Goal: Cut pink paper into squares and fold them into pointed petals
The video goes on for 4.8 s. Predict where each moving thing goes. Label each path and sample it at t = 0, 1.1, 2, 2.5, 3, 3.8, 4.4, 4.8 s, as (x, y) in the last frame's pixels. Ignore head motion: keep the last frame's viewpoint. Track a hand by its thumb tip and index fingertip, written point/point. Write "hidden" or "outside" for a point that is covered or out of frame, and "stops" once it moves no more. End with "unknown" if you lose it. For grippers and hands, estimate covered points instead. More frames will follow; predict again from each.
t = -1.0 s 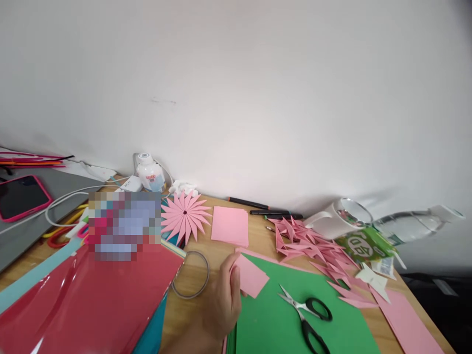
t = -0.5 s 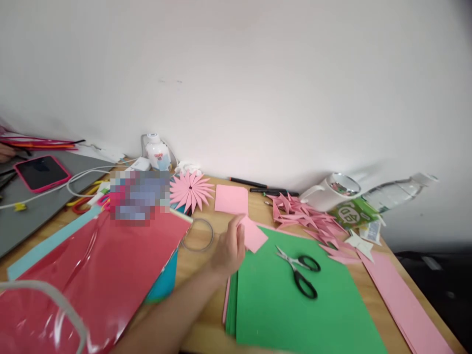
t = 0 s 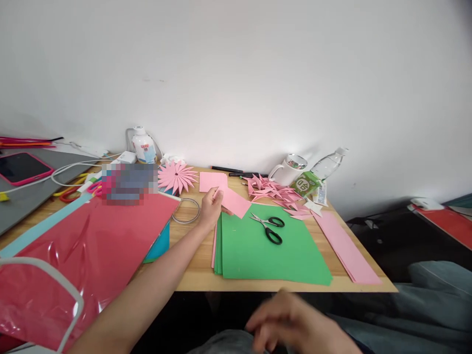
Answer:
pink paper square with creases: (235, 204) (233, 190) (231, 195) (232, 200) (236, 196) (241, 203) stops
left hand: (226, 191)/(226, 191) (231, 191)/(225, 189) (235, 199)/(229, 188) (231, 199)/(230, 196) (228, 204)/(238, 194) (238, 199)/(234, 201) stops

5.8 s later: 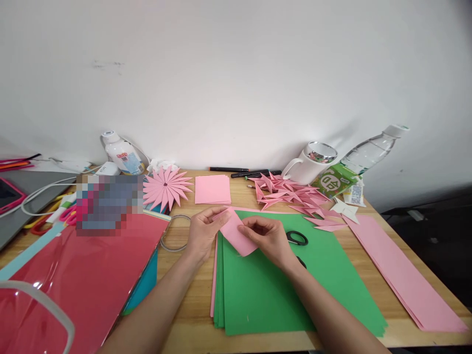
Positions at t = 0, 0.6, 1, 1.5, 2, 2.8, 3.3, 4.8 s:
pink paper square with creases: (237, 232) (236, 235) (237, 236) (236, 227) (231, 220) stops
left hand: (233, 214)/(229, 208) (233, 216)/(230, 211) (233, 216)/(229, 212) (226, 208)/(221, 211) (219, 204)/(213, 205) (220, 205)/(213, 203) (225, 210)/(219, 207) (225, 210)/(219, 205)
right hand: (239, 228)/(240, 231) (238, 230)/(239, 233) (238, 231)/(238, 234) (242, 224)/(240, 223) (246, 220)/(247, 224) (249, 217)/(249, 221) (250, 216)/(251, 219) (251, 214)/(252, 213)

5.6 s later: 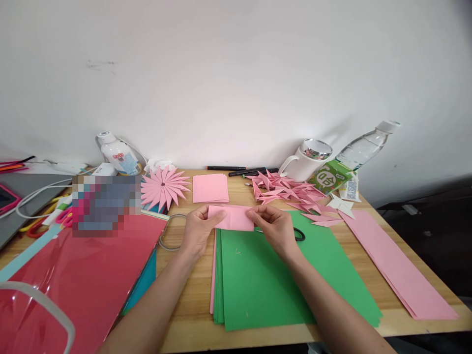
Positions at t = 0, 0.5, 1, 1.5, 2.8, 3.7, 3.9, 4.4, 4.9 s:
pink paper square with creases: (232, 217) (238, 230) (240, 234) (240, 236) (237, 235) (235, 234) (238, 229) (234, 224) (234, 227)
left hand: (229, 213)/(224, 209) (233, 228)/(227, 222) (230, 229)/(235, 233) (235, 238)/(236, 242) (217, 245)/(227, 243) (220, 246)/(217, 230) (227, 226)/(218, 227) (232, 206)/(233, 212) (232, 208)/(233, 210)
right hand: (247, 214)/(249, 215) (248, 222)/(251, 227) (251, 226)/(251, 227) (249, 233)/(242, 236) (256, 242)/(255, 248) (253, 247)/(249, 230) (250, 245)/(254, 234) (228, 239)/(226, 236) (228, 242)/(230, 246)

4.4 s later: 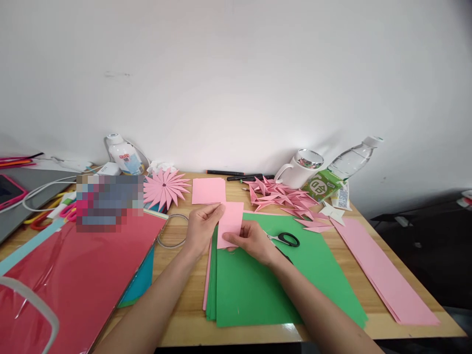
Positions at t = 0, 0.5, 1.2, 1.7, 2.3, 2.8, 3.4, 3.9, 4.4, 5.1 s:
pink paper square with creases: (230, 224) (229, 227) (238, 215) (232, 219) (233, 211) (232, 212) (227, 211) (232, 220) (236, 233) (233, 232)
left hand: (228, 207)/(229, 213) (229, 209)/(230, 211) (246, 226)/(242, 207) (240, 220)/(238, 223) (228, 212)/(230, 204) (229, 213)/(229, 205) (225, 215)/(224, 198) (226, 218)/(216, 199) (232, 243)/(239, 250) (245, 275)/(250, 252)
right hand: (223, 238)/(222, 236) (224, 240)/(226, 245) (234, 222)/(245, 229) (231, 232)/(241, 228) (246, 211)/(251, 216) (247, 211)/(255, 208) (231, 236)/(227, 230) (247, 239)/(245, 243) (247, 258)/(246, 258) (243, 250)/(244, 246)

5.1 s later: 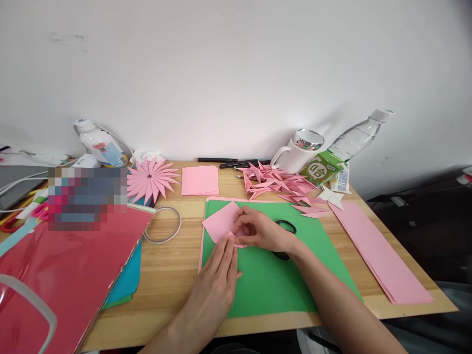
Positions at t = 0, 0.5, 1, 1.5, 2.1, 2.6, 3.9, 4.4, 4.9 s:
left hand: (238, 268)/(243, 245) (243, 275)/(241, 254) (245, 278)/(245, 254) (247, 280)/(247, 256) (247, 282)/(249, 258) (248, 283)/(246, 258) (241, 276)/(238, 247) (238, 272)/(236, 253) (232, 274)/(239, 254)
right hand: (235, 242)/(236, 238) (236, 237)/(228, 224) (239, 232)/(226, 225) (239, 233)/(227, 226) (238, 233)/(227, 225) (237, 233)/(230, 229) (235, 243)/(233, 244) (251, 249)/(249, 250) (245, 218)/(242, 208)

